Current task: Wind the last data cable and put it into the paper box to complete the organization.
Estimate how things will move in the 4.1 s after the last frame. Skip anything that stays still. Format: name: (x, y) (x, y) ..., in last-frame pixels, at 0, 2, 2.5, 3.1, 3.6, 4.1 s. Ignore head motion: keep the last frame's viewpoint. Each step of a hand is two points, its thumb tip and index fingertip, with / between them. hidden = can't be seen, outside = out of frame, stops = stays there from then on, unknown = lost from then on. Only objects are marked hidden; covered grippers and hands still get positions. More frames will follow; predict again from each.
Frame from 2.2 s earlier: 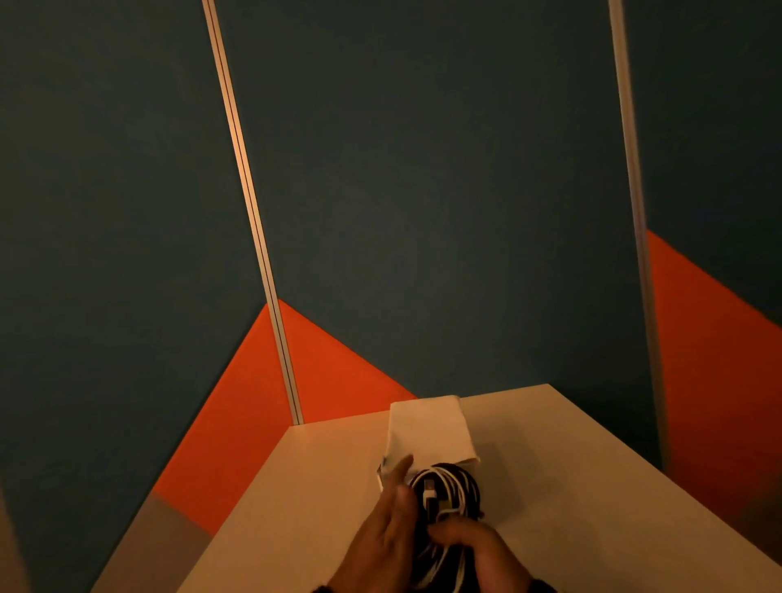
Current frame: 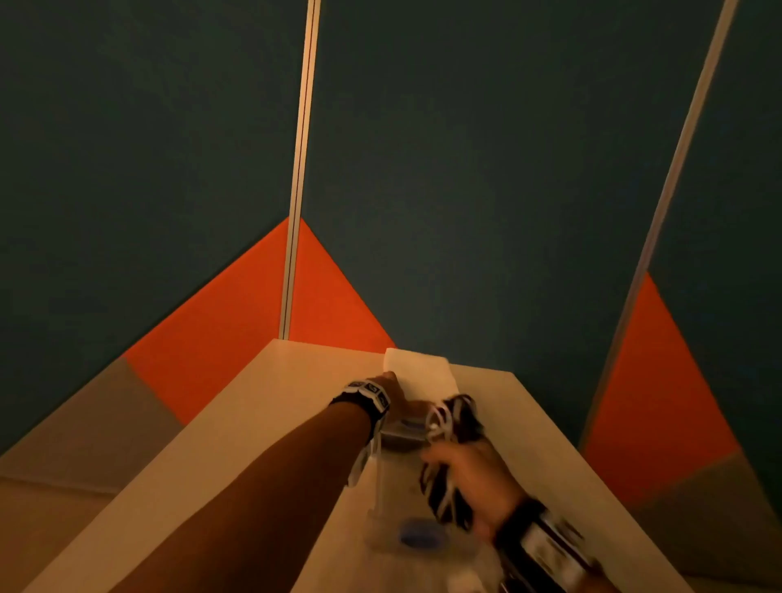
coiled bundle of black and white cables: (450, 460) (403, 463) (397, 452) (402, 449) stops
clear plastic drawer with blue oval handle: (420, 507) (420, 507) (420, 507) (420, 507) (396, 468) (397, 469)
right hand: (423, 461)/(419, 459) (382, 487)/(393, 443) (364, 477)/(386, 432) (372, 469)/(388, 423) (373, 478)/(385, 434) (388, 478)/(387, 432)

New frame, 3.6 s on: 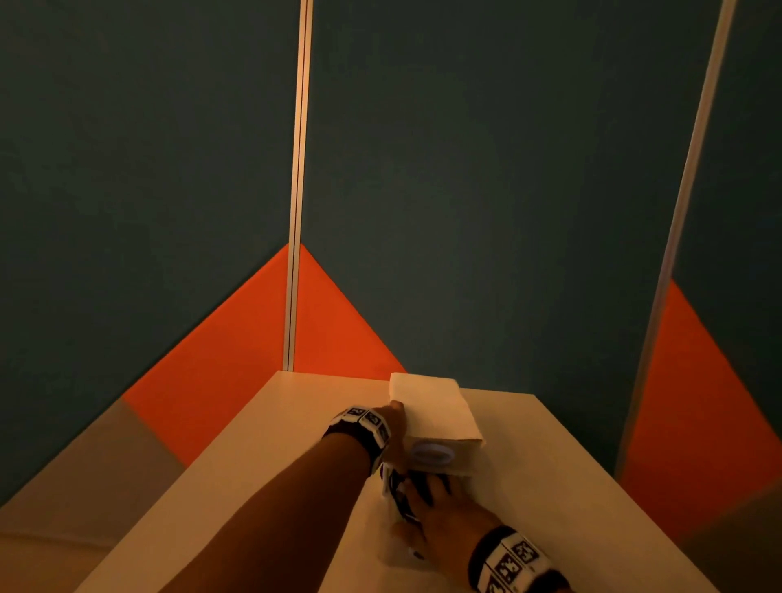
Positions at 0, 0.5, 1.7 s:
coiled bundle of black and white cables: (412, 494) (415, 492) (435, 484)
clear plastic drawer with blue oval handle: (413, 537) (415, 530) (431, 500)
left hand: (406, 470)/(390, 403) (404, 477)/(390, 403) (409, 478)/(375, 395)
right hand: (388, 538)/(400, 478) (406, 534)/(402, 476) (463, 519)/(482, 460)

